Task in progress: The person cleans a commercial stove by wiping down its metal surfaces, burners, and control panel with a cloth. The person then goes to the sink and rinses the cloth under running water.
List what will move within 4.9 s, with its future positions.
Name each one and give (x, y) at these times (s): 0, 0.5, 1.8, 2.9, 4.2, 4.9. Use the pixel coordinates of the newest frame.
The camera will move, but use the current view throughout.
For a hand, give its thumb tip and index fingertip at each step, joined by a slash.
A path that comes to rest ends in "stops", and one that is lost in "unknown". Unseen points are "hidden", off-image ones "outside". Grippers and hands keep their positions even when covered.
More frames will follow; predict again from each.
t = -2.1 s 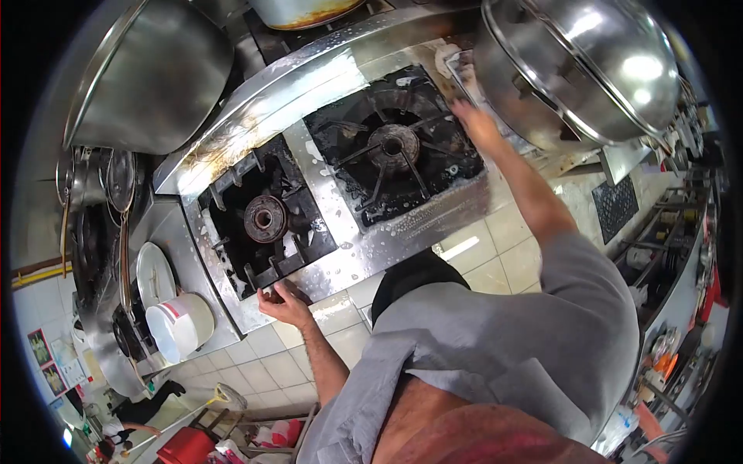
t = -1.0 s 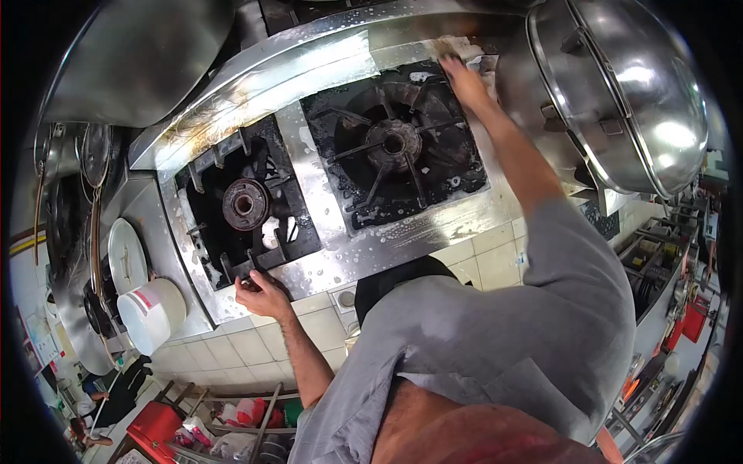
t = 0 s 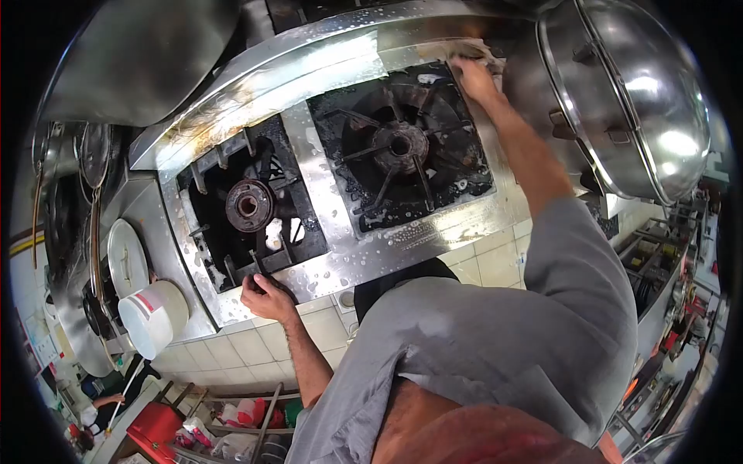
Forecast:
dark scouring pad: (457, 59) (453, 52) (449, 46) (455, 67) (488, 151) hidden
left hand: (257, 276)/(247, 280) (257, 275)/(245, 281) (257, 273)/(247, 277) (260, 275)/(251, 279) (259, 279)/(248, 281) (332, 324)/(315, 319)
right hand: (466, 73)/(452, 60) (454, 62)/(446, 50) (451, 54)/(445, 45) (462, 79)/(451, 65) (490, 170)/(486, 152) (566, 200)/(571, 179)

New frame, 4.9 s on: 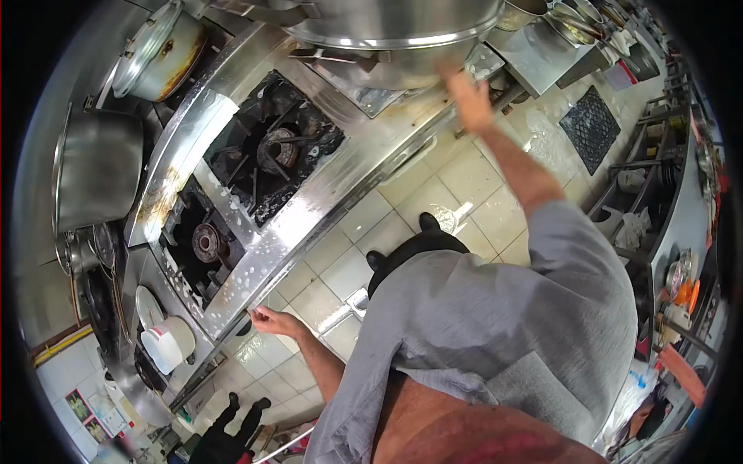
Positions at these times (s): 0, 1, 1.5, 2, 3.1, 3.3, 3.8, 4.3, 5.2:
dark scouring pad: hidden hidden hidden (394, 127) hidden hidden (387, 131) (404, 105) (247, 263)
left hand: (259, 307)/(254, 308) (275, 326)/(261, 330) (282, 326)/(265, 329) (284, 285)/(263, 286) (282, 296)/(258, 293) (286, 299)/(263, 299) (293, 291)/(271, 288) (282, 349)/(265, 351) (218, 359)/(207, 358)
right hand: (463, 103)/(448, 78) (445, 103)/(439, 86) (439, 109)/(433, 88) (403, 150)/(397, 127) (452, 95)/(441, 76) (407, 124)/(401, 104) (397, 160)/(385, 139) (411, 139)/(401, 111) (264, 280)/(245, 268)

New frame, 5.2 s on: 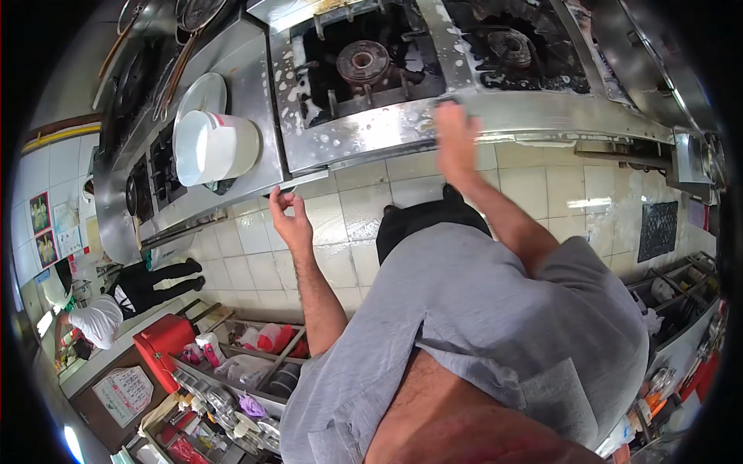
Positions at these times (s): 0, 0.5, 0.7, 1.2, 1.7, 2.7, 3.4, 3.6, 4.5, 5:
dark scouring pad: (447, 106) (261, 140) (230, 135) (178, 129) (290, 149) (343, 126) (279, 104) (279, 114) (268, 44) (271, 110)
left hand: (297, 197)/(279, 186) (228, 213)/(212, 203) (225, 183)/(208, 174) (201, 189)/(188, 181) (270, 164)/(256, 145) (271, 170)/(261, 151) (262, 171)/(257, 154) (263, 170)/(258, 153) (267, 167)/(261, 153) (260, 168)/(257, 154)
right hand: (447, 136)/(442, 109) (273, 151)/(259, 141) (202, 144)/(198, 141) (177, 131)/(172, 126) (295, 178)/(287, 152) (353, 151)/(339, 128) (278, 120)/(280, 113) (282, 130)/(279, 117) (271, 59)/(274, 57) (273, 124)/(271, 112)

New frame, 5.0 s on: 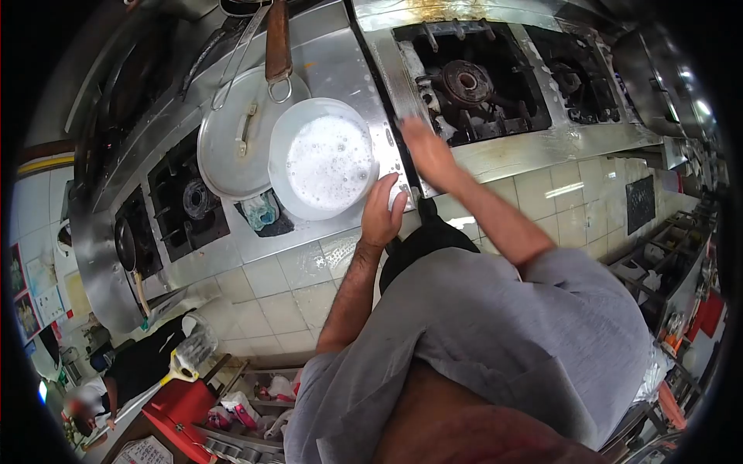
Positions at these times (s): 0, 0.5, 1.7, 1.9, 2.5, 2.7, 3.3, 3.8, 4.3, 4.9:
dark scouring pad: (405, 122) (398, 95) (508, 146) (552, 145) (521, 34) (548, 85) (576, 143) (544, 145) (531, 153) (561, 160)
left hand: (404, 194)/(395, 176) (402, 189)/(394, 173) (402, 190)/(396, 176) (428, 186)/(414, 168) (453, 158)/(427, 137) (451, 156)/(427, 136) (449, 157)/(424, 139) (441, 160)/(413, 154) (431, 163)/(404, 159) (472, 241)/(448, 228)
right hand: (409, 140)/(405, 125) (397, 111)/(392, 99) (510, 170)/(503, 150) (550, 151)/(549, 145) (521, 39)/(517, 37) (554, 95)/(542, 82) (584, 154)/(571, 142) (560, 155)/(546, 158) (547, 154)/(536, 160) (575, 163)/(562, 165)

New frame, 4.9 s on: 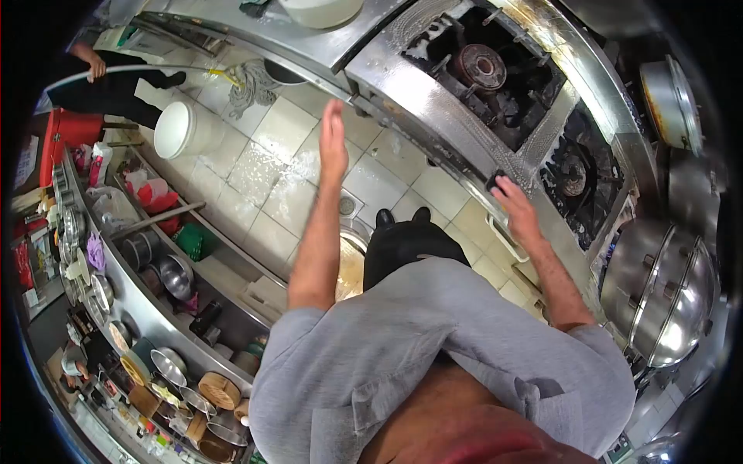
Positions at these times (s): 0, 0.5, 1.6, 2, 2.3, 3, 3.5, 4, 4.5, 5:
dark scouring pad: (496, 182) (411, 98) (446, 106) (396, 79) (381, 65) (431, 86) (545, 220) (507, 177) (525, 201) (540, 223)
left hand: (335, 116)/(334, 100) (401, 243)/(397, 232) (331, 261)/(332, 253) (328, 250)/(330, 242) (318, 259)/(320, 252) (338, 230)/(339, 221) (341, 287)/(338, 279) (369, 317)/(367, 310) (346, 290)/(346, 285) (326, 276)/(326, 272)
right hand: (507, 204)/(492, 184) (433, 117)/(411, 100) (460, 127)/(443, 110) (420, 101)/(401, 89) (387, 77)/(377, 65) (435, 102)/(425, 87) (548, 240)/(544, 222) (511, 193)/(505, 179) (448, 147)/(440, 121) (536, 245)/(539, 225)

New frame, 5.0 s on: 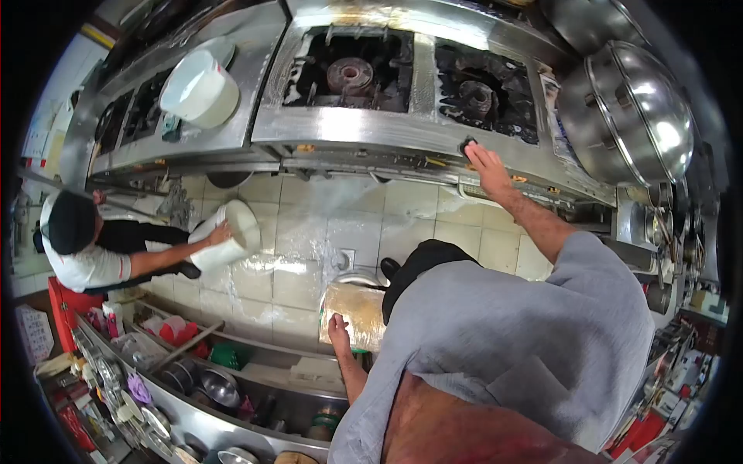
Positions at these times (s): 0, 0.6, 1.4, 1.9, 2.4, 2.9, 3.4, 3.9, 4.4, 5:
dark scouring pad: (469, 147) (426, 77) (495, 47) (545, 66) hidden hidden hidden hidden (538, 26) (547, 38)
left hand: (336, 314)/(338, 313) (311, 203)/(304, 200) (288, 104)/(273, 106) (282, 101)/(269, 103) stops
right hand: (482, 167)/(468, 149) (420, 88)/(421, 90) (498, 55)/(492, 50) (542, 64)/(545, 61) (546, 37)/(550, 58) (535, 29)/(547, 51) (548, 40)/(547, 36) (528, 36)/(531, 28) (535, 29)/(534, 28) (544, 42)/(545, 43)

